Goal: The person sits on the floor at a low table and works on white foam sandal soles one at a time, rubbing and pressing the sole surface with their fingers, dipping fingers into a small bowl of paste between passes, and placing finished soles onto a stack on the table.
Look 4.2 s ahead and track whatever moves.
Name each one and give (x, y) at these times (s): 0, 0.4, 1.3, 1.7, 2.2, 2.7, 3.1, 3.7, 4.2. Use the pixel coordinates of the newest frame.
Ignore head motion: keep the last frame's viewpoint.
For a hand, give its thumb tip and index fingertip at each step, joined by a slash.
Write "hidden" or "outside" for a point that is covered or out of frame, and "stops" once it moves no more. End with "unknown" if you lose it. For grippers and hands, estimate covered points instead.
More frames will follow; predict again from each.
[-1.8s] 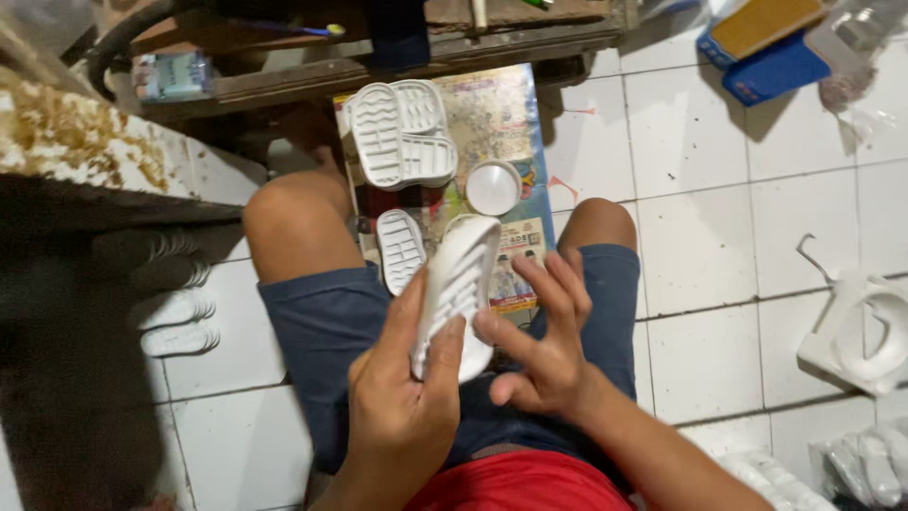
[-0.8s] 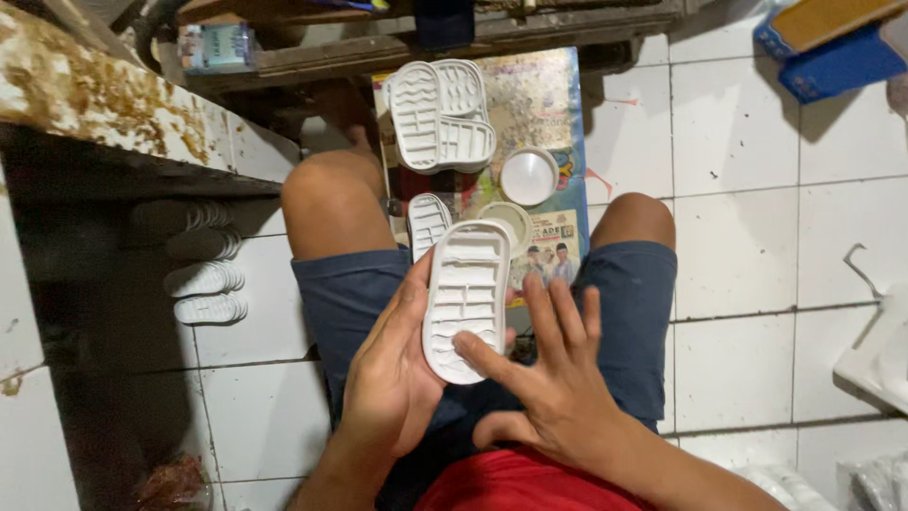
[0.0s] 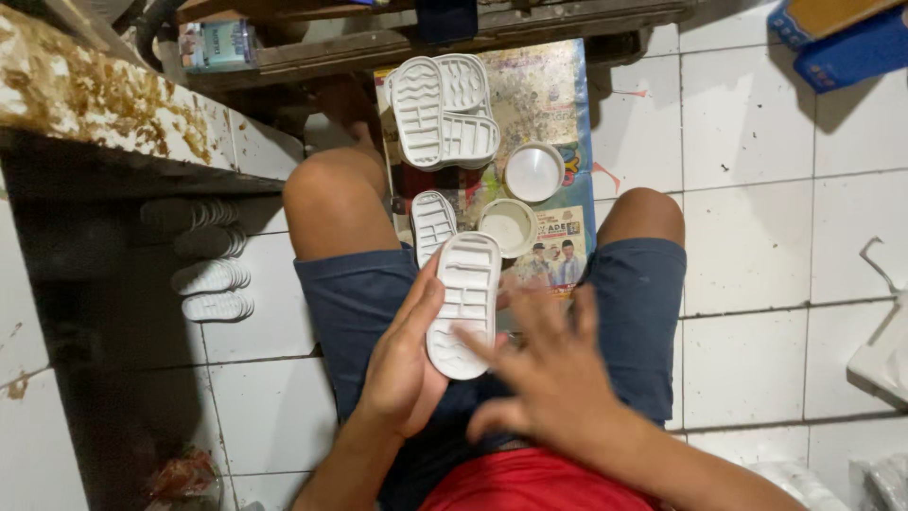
white foam sandal sole: (464, 305) (446, 283) (500, 348) (507, 349) (515, 351) (499, 205) (470, 97) stops
white foam sandal sole: (433, 227) (433, 227) (433, 227) (433, 227) (433, 227) (433, 227) (433, 257) (432, 288) (502, 364)
left hand: (441, 288)/(466, 250) (405, 266)/(444, 227) (458, 328)/(480, 283) (460, 327)/(493, 285) (462, 320)/(498, 280) (460, 229)/(461, 184) (456, 231)/(431, 190) (427, 271)/(430, 234) (491, 369)/(491, 282)
right hand: (463, 406)/(461, 295) (475, 442)/(470, 344) (508, 369)/(513, 286) (516, 391)/(501, 306) (518, 403)/(498, 311) (501, 265)/(575, 185) (467, 178)/(522, 110) (503, 264)/(511, 230) (576, 410)/(540, 298)

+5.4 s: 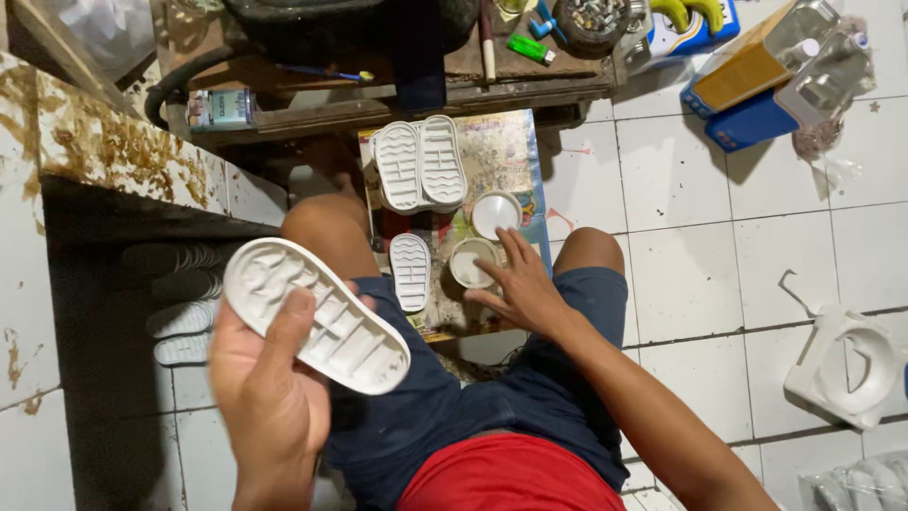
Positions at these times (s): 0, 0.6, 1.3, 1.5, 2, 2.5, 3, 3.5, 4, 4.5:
white foam sandal sole: (318, 315) (410, 346) (466, 337) (457, 317) (441, 286) (472, 314) (438, 302) (412, 290) (453, 342) (424, 321)
left hand: (316, 300)/(301, 263) (419, 364)/(411, 297) (461, 354)/(453, 286) (465, 337)/(451, 266) (453, 319)/(418, 251) (429, 322)/(440, 258) (405, 301)/(430, 249) (364, 302)/(400, 254) (413, 354)/(431, 294) (386, 310)/(430, 286)
right hand: (466, 292)/(477, 257) (502, 352)/(500, 312) (509, 414)/(497, 321) (515, 429)/(500, 334) (478, 421)/(473, 335) (480, 442)/(452, 334) (433, 407)/(445, 293) (435, 440)/(436, 334) (466, 387)/(449, 289) (435, 461)/(421, 361)

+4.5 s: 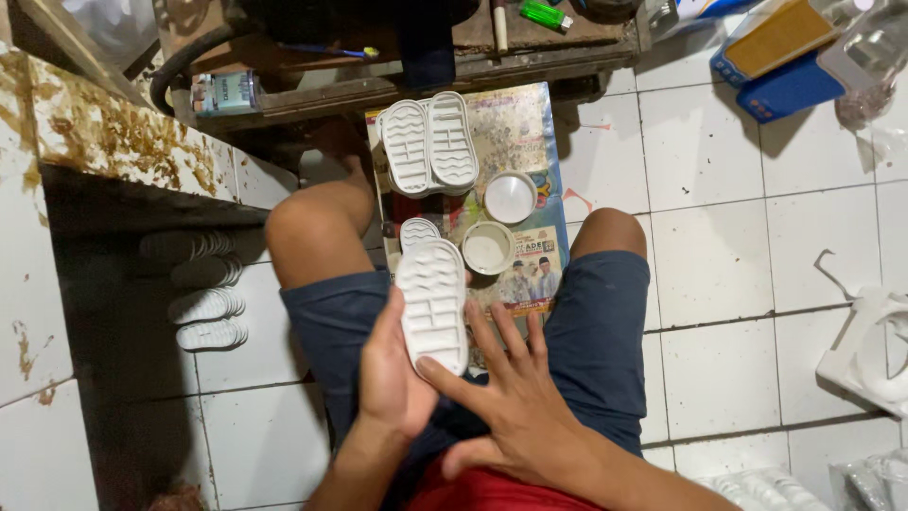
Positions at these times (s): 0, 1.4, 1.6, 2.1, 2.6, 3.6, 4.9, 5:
white foam sandal sole: (433, 308) (422, 121) stops
white foam sandal sole: (418, 233) (429, 248) (423, 250) (467, 315) (427, 236) (462, 333) (402, 277) (398, 266)
left hand: (395, 296)/(440, 271) (433, 253)/(422, 239) (412, 255)/(425, 235) (475, 353)/(463, 284) (454, 294)/(419, 231) (465, 365)/(469, 310) (422, 308)/(374, 250) (423, 307)/(391, 246)
right hand: (447, 450)/(431, 348) (483, 287)/(487, 249) (492, 283)/(500, 258) (526, 392)/(499, 308) (471, 408)/(473, 326) (539, 396)/(510, 317) (495, 400)/(462, 327) (495, 402)/(470, 322)

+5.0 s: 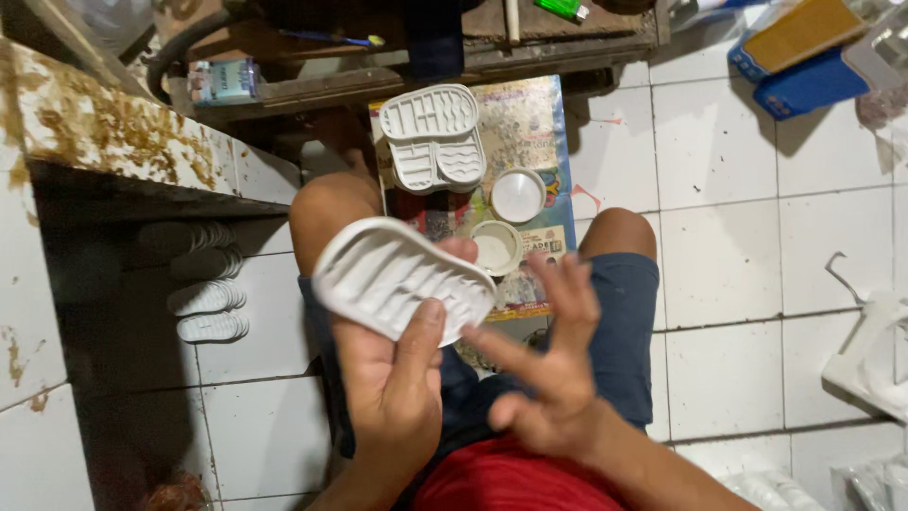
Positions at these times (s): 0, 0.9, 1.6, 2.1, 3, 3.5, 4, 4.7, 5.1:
white foam sandal sole: (404, 282) (451, 315) (450, 314) (475, 348) (444, 166) (435, 165) stops
left hand: (428, 314)/(396, 248) (430, 295)/(452, 260) (423, 313)/(430, 261) (437, 335)/(462, 292) (403, 182)/(381, 168) (367, 212)/(378, 223) (423, 216)/(428, 241) (216, 280)/(242, 272) (146, 220)/(157, 202)
right hand: (501, 414)/(476, 328) (453, 405)/(454, 301) (476, 412)/(480, 315) (467, 395)/(460, 317) (490, 189)/(517, 149) (514, 233)/(541, 187) (515, 247)/(541, 199) (542, 276)/(561, 228) (604, 303)/(629, 271)

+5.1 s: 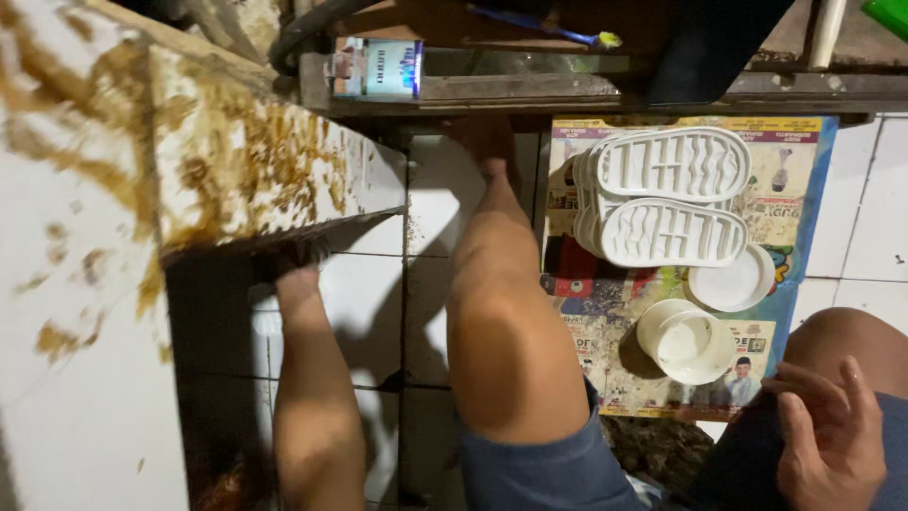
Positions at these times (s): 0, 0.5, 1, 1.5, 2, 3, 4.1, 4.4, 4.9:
bunch of white foam soles: hidden hidden hidden (351, 360) (579, 292) (794, 479) stops
white foam sandal sole: hidden hidden hidden hidden (554, 270) (698, 510) (749, 458) (576, 466) outside
left hand: (236, 197)/(246, 171) (242, 169)/(246, 145) (245, 167)/(246, 144) (335, 385)/(347, 343) (558, 295)/(557, 268) outside/(702, 459) (701, 493)/(684, 414) (535, 442)/(527, 386) outside/(710, 461)
right hand: (788, 398)/(843, 371) (798, 404)/(849, 377) (785, 401)/(842, 365) (768, 365)/(817, 324) (677, 362)/(693, 315) outside/(782, 475) (741, 486)/(702, 404) (637, 329)/(655, 290) outside

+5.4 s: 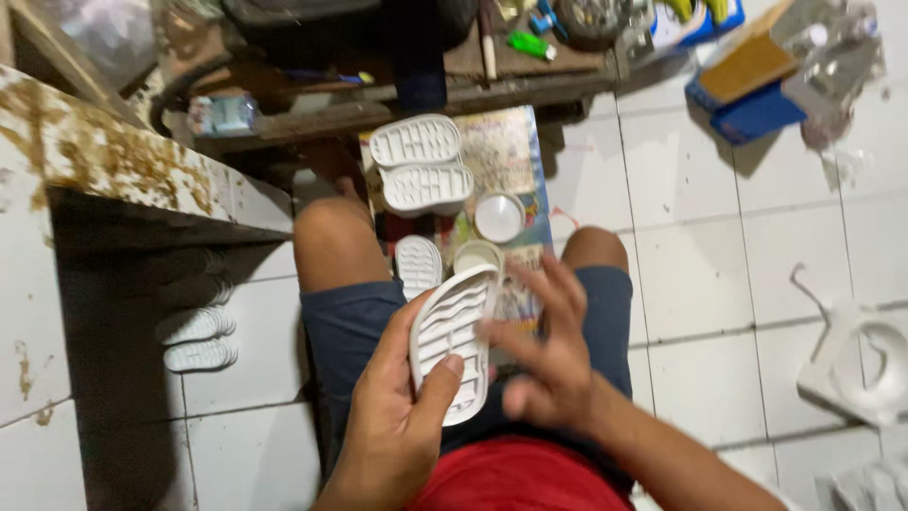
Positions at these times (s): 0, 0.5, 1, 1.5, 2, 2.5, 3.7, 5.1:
white foam sandal sole: (453, 343) (469, 310) (419, 288) (425, 300) (423, 292) (399, 283) (439, 268) (393, 163)
white foam sandal sole: (416, 265) (416, 265) (416, 265) (416, 265) (416, 265) (416, 265) (416, 265) (395, 315)
left hand: (464, 360)/(455, 296) (465, 326)/(456, 258) (434, 313)/(402, 255) (391, 307)/(428, 263) (388, 297)/(414, 256) (356, 294)/(385, 245) (406, 272)/(439, 240) (386, 313)/(395, 273)
right hand: (515, 406)/(489, 329) (501, 401)/(495, 316) (466, 457)/(443, 370) (431, 439)/(431, 330) (414, 437)/(413, 327) (436, 432)/(434, 328) (456, 342)/(488, 265) (481, 293)/(500, 282)

